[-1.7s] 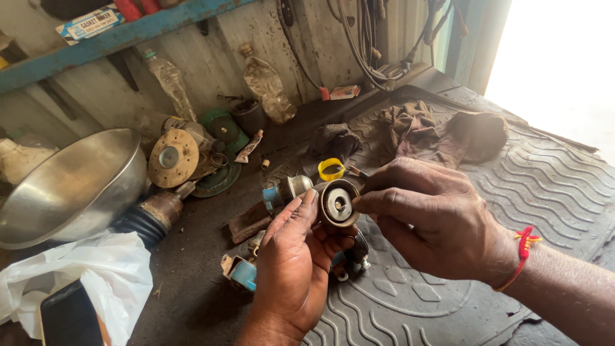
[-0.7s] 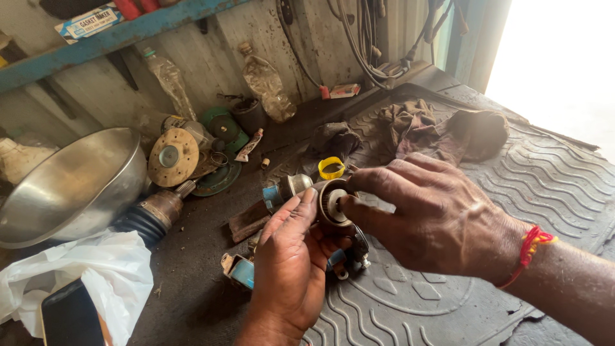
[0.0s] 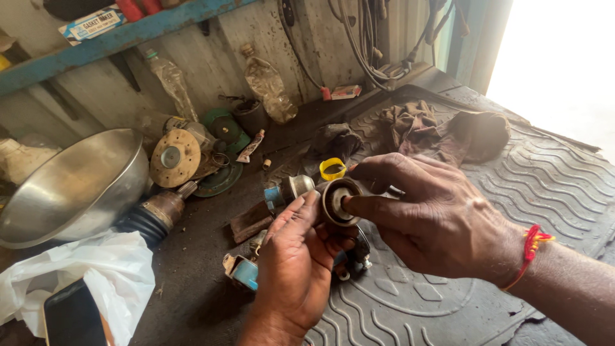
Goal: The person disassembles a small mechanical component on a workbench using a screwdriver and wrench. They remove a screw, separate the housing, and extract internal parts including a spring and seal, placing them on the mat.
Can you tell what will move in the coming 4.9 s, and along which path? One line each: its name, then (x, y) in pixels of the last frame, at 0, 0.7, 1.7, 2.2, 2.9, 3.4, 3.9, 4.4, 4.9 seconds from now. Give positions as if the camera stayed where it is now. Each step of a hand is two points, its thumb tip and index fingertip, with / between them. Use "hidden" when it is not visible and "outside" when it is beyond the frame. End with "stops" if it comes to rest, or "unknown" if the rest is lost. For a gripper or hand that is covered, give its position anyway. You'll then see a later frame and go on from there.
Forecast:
domed metal cup housing: (341, 202) (339, 202) (338, 202) (341, 208) (350, 211) (350, 211) (350, 211) (336, 210) (342, 213)
dark cylindrical insert with metal ring face: (342, 203) (341, 200) (342, 201) (343, 207) (353, 212) (355, 215) (354, 216) (335, 210) hidden
left hand: (306, 196)/(329, 192) (310, 203)/(327, 190) (322, 193)/(348, 192) (325, 197)/(348, 194) (346, 199)/(346, 193) (345, 203)/(351, 190) (346, 203)/(349, 194) (319, 195)/(343, 191) (313, 193)/(345, 190)
right hand: (371, 218)/(343, 205) (355, 234)/(353, 181) (354, 233)/(348, 206) (360, 204)/(344, 192) (365, 211)/(350, 193) (363, 212)/(349, 193) (365, 215)/(353, 196) (368, 189)/(348, 191) (365, 204)/(358, 220)

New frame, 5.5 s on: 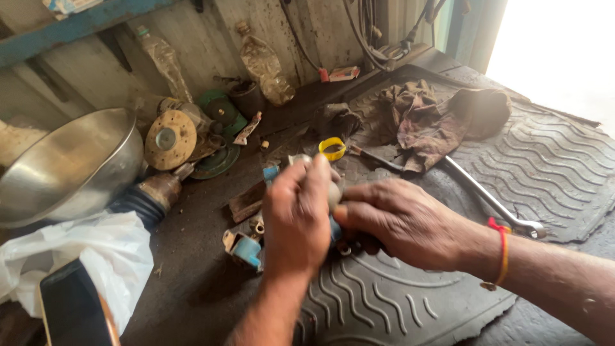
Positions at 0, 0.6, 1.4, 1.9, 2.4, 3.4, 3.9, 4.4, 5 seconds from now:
domed metal cup housing: (331, 195) (320, 199) (323, 198) (326, 200) (329, 196) (329, 195) (330, 195) (333, 197) (390, 223)
steel bolt: hidden (347, 210) (339, 209) (337, 209) (342, 206) (345, 203) (339, 200) (342, 204) hidden
left hand: (318, 158)/(335, 182) (310, 157)/(333, 180) (313, 159)/(331, 181) (315, 162)/(332, 183) (318, 161)/(332, 178) (312, 161)/(329, 176) (312, 161)/(330, 177) (317, 163)/(334, 178) (353, 185)/(389, 202)
right hand: (339, 212)/(340, 213) (353, 192)/(347, 231) (349, 200)/(342, 230) (340, 217)/(342, 237) (341, 217)/(352, 221) (339, 221)/(360, 211) (340, 204)/(350, 222) (345, 211)/(353, 227) (414, 202)/(404, 181)

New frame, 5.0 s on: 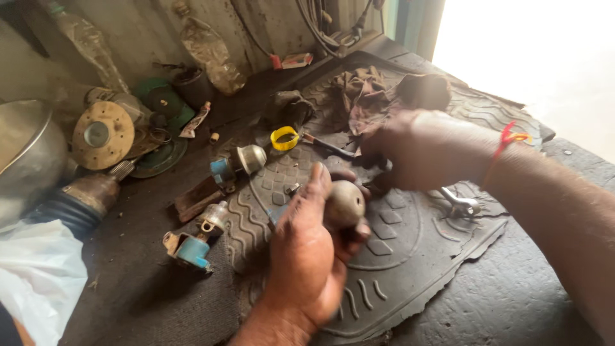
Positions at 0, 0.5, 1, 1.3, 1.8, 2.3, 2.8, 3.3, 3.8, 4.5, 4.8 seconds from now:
domed metal cup housing: (344, 205) (350, 202) (359, 241) (372, 247) (370, 245) (370, 245) (370, 245) (370, 245) (370, 245) (314, 236) (312, 241)
dark cylindrical insert with metal ring face: hidden hidden (360, 200) (357, 199) (364, 195) (385, 154) (382, 144) (381, 129) (375, 133) (371, 155) (361, 175)
left hand: (311, 171)/(348, 187) (313, 180)/(356, 184) (320, 182)/(371, 180) (312, 180)/(363, 180) (290, 173)/(361, 174) (316, 164)/(376, 181) (286, 152)/(343, 156) (385, 242)/(366, 223) (383, 272)/(355, 213) (327, 262)/(317, 218) (315, 251)/(313, 185)
right hand: (374, 187)/(364, 168) (375, 217)/(343, 180) (377, 238)/(342, 201) (360, 231)/(325, 207) (363, 225)/(349, 201) (385, 183)/(356, 154) (390, 165)/(365, 139) (386, 144)/(359, 119) (393, 146)/(355, 124) (384, 169)/(346, 151) (383, 192)/(343, 174)

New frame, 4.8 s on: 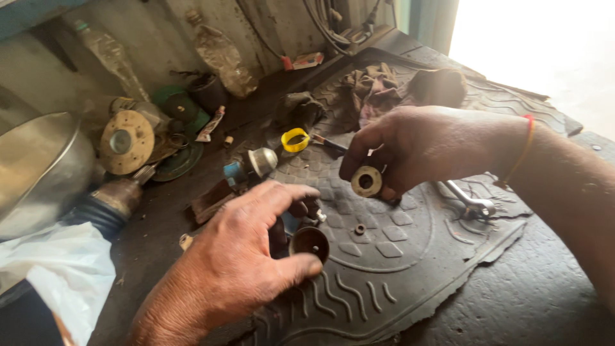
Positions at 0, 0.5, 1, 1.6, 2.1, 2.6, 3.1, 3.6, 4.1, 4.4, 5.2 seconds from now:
domed metal cup housing: (308, 247) (308, 247) (308, 247) (308, 247) (308, 247) (308, 247) (308, 247) (320, 247) (330, 251) (339, 245) (333, 238)
dark cylindrical insert with metal ring face: (366, 181) (352, 194) (320, 191) (322, 194) (330, 226) (321, 176) (357, 228) (360, 228) (368, 243) (360, 230) (356, 221)
left hand: (316, 262)/(314, 194) (353, 236)/(338, 171) (322, 216)/(312, 164) (335, 204)/(319, 172) (281, 192)/(279, 153) (300, 234)/(285, 185) (294, 242)/(285, 193) (314, 282)/(294, 170) (326, 286)/(333, 209) (338, 287)/(340, 218) (355, 277)/(341, 217)
right hand: (389, 198)/(348, 180) (369, 218)/(323, 182) (332, 225)/(309, 181) (340, 179)/(320, 182) (333, 241)/(308, 214) (325, 199)/(310, 161) (339, 253)/(320, 234) (347, 266)/(316, 235) (352, 271)/(327, 248) (364, 255)/(340, 219) (352, 228)/(344, 211)

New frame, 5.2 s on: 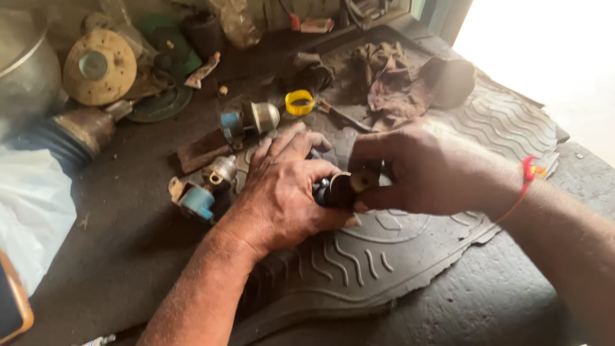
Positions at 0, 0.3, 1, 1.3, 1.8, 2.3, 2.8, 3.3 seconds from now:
domed metal cup housing: (341, 191) (347, 194) (351, 181) stops
dark cylindrical insert with metal ring face: (364, 180) (381, 178) (401, 100) (361, 156) (360, 159) (352, 147) (351, 143) (345, 132)
left hand: (353, 230)/(347, 176) (351, 228)/(350, 175) (348, 210)/(341, 148) (368, 183)/(351, 121) (366, 177)/(363, 132) (359, 161)/(360, 121) (359, 159)/(348, 122) (355, 147)/(343, 112)
right hand: (359, 185)/(353, 169) (369, 193)/(366, 171) (413, 110)/(385, 87) (387, 152)/(348, 139) (378, 149)/(347, 138) (368, 151)/(349, 145) (372, 144)/(349, 139) (367, 146)/(344, 140)

